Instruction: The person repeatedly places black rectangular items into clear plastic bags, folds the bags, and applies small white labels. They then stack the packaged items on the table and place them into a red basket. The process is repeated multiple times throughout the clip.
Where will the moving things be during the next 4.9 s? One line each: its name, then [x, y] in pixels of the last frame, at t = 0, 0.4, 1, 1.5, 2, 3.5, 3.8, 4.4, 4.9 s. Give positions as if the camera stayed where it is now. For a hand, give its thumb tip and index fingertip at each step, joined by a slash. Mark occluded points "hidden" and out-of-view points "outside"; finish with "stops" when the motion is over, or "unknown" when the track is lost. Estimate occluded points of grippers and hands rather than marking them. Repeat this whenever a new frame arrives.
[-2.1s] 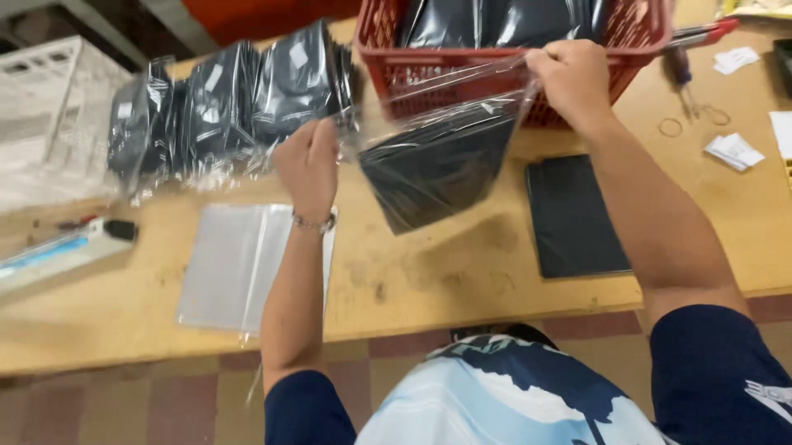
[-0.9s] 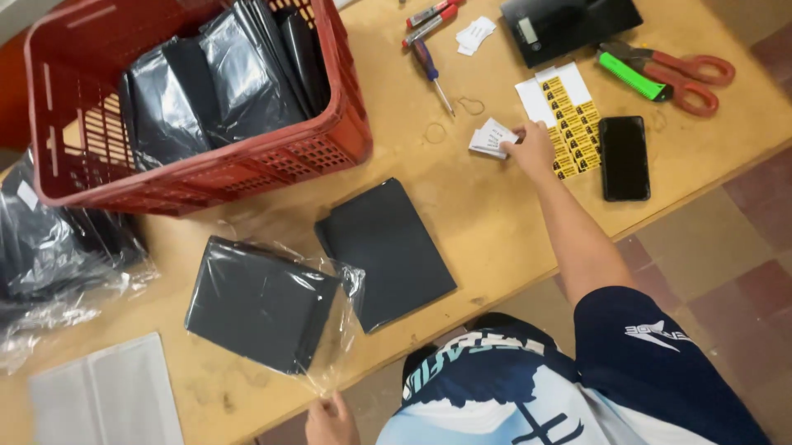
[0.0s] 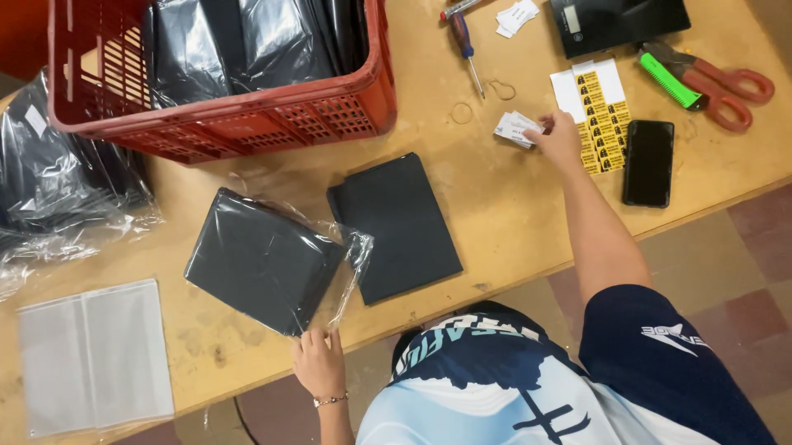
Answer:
clear bag packed with black sheets: [266, 262] [267, 262] [259, 260] [261, 264] [260, 262] [282, 268] [245, 313] outside outside
small white label: [522, 129] [527, 129] [429, 239] [273, 280] [234, 237] [245, 242] [192, 295] outside outside
left hand: [330, 327]/[326, 340] [331, 332]/[329, 342] [331, 334]/[326, 348] [340, 347]/[333, 355] [320, 353]/[313, 357] [269, 322]/[282, 320] [191, 383]/[205, 378] outside/[9, 385] outside/[17, 347]
right hand: [524, 131]/[539, 120] [526, 139]/[539, 121] [454, 241]/[437, 226] [280, 280]/[274, 266] [316, 260]/[304, 236] [308, 262]/[320, 258] [282, 282]/[286, 282] outside [83, 311]/[88, 281]

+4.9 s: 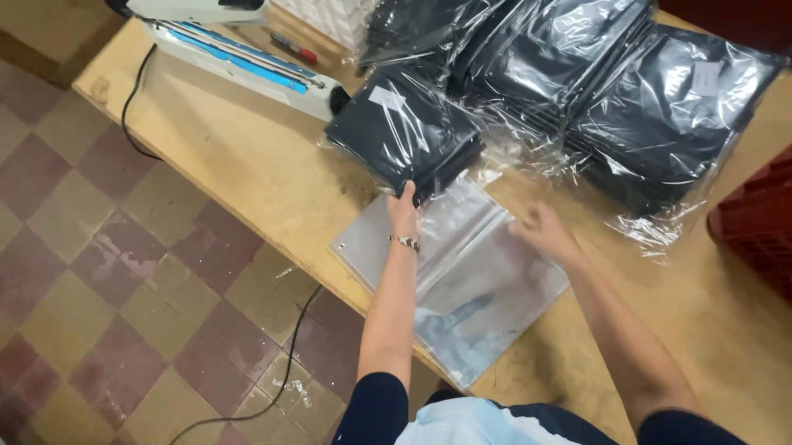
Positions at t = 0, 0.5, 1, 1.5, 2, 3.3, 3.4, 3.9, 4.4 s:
left hand: [413, 173]/[407, 175] [356, 256]/[336, 249] [348, 250]/[341, 241] [343, 250]/[333, 244] [343, 257]/[334, 246] [350, 246]/[350, 242] stops
right hand: [511, 232]/[528, 208] [524, 276]/[549, 261] [534, 268]/[542, 261] [371, 256]/[351, 233] [345, 240]/[350, 238] [356, 244]/[358, 246] stops

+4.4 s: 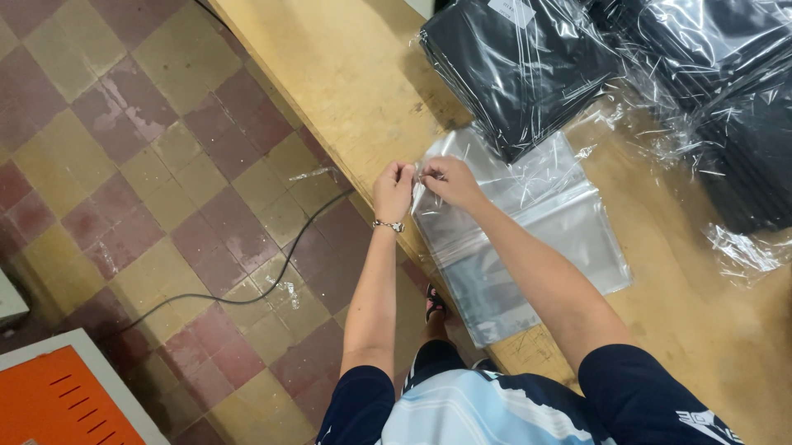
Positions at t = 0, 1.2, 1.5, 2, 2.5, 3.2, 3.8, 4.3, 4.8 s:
empty clear plastic bag: [520, 231] [518, 232] [518, 232] [520, 231] [521, 231] [517, 227] [517, 227] [590, 317] [613, 253]
left hand: [411, 167]/[414, 170] [421, 175]/[420, 171] [421, 175]/[421, 172] [418, 179]/[419, 175] [421, 177]/[421, 172] [400, 179]/[398, 174] [450, 215]/[448, 221] outside [565, 160]/[564, 158]
right hand: [421, 179]/[424, 178] [422, 183]/[428, 181] [426, 182]/[429, 183] [426, 180]/[426, 182] [428, 182]/[428, 182] [437, 170]/[441, 170] [545, 247]/[560, 227] [613, 316]/[620, 307] [663, 333]/[686, 333]

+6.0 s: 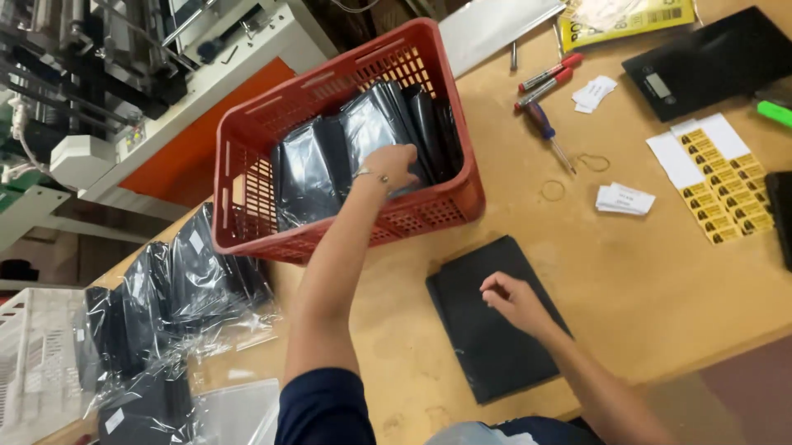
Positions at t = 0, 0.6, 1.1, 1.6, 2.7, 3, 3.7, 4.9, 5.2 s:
folded black plastic sheets: [377, 133] [376, 131] [363, 127] [328, 152] [372, 367] [374, 364] [375, 366] [490, 315] [483, 317]
left hand: [415, 179]/[411, 161] [425, 191]/[439, 178] [397, 159]/[396, 157] [264, 136]/[270, 104] [397, 435]/[384, 415] [370, 430]/[363, 425] [359, 412]/[360, 409] [471, 384]/[448, 360] [460, 388]/[443, 364]
right hand: [483, 294]/[481, 289] [502, 290]/[500, 288] [501, 289]/[497, 287] [458, 269]/[436, 258] [449, 342]/[451, 331] [437, 401]/[452, 386] [419, 402]/[441, 392] [545, 329]/[542, 319] [545, 337]/[548, 322]

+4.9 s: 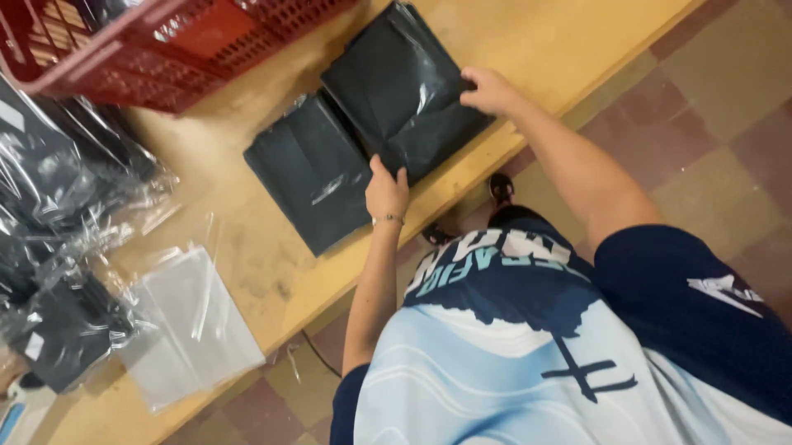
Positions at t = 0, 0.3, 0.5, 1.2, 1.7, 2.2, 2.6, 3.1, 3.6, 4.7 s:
folded black plastic sheets: [309, 173] [309, 173] [309, 173] [297, 169] [306, 170] [306, 174] [310, 183] [407, 94] [400, 97] [382, 101]
left hand: [401, 170]/[376, 157] [392, 176]/[371, 161] [345, 238]/[311, 220] [316, 242]/[303, 235] [309, 224]/[303, 222] [297, 203]/[297, 207] [276, 213]/[282, 210] [391, 153]/[384, 165] [399, 161]/[375, 164] [311, 196]/[306, 190]
right hand: [463, 98]/[459, 90] [464, 104]/[464, 89] [435, 128]/[438, 124] [370, 186]/[365, 174] [365, 186]/[376, 178] [348, 172]/[375, 154] [343, 170]/[335, 154] [442, 91]/[439, 78] [443, 77]/[442, 43] [184, 19]/[176, 18]

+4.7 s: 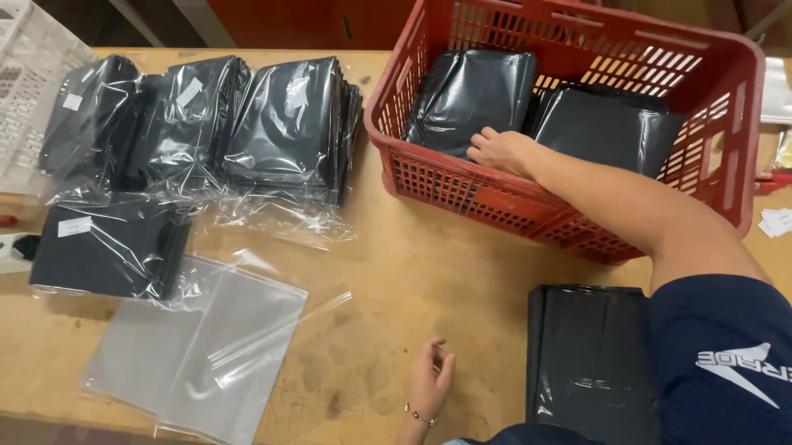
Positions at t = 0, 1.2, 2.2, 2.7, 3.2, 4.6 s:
empty clear plastic bag: [254, 346] [254, 346] [254, 346] [254, 346] [254, 346] [280, 339]
folded black plastic sheets: [473, 101] [672, 420] [631, 384] [659, 404] [677, 418] outside
left hand: [451, 356]/[447, 343] [552, 347]/[540, 323] [526, 312]/[518, 319] outside/[601, 423] outside/[590, 417] [347, 385]/[335, 380]
right hand: [485, 162]/[479, 155] outside [628, 419]/[645, 412] [624, 421]/[638, 418] [636, 431]/[646, 433] [540, 430]/[541, 422]

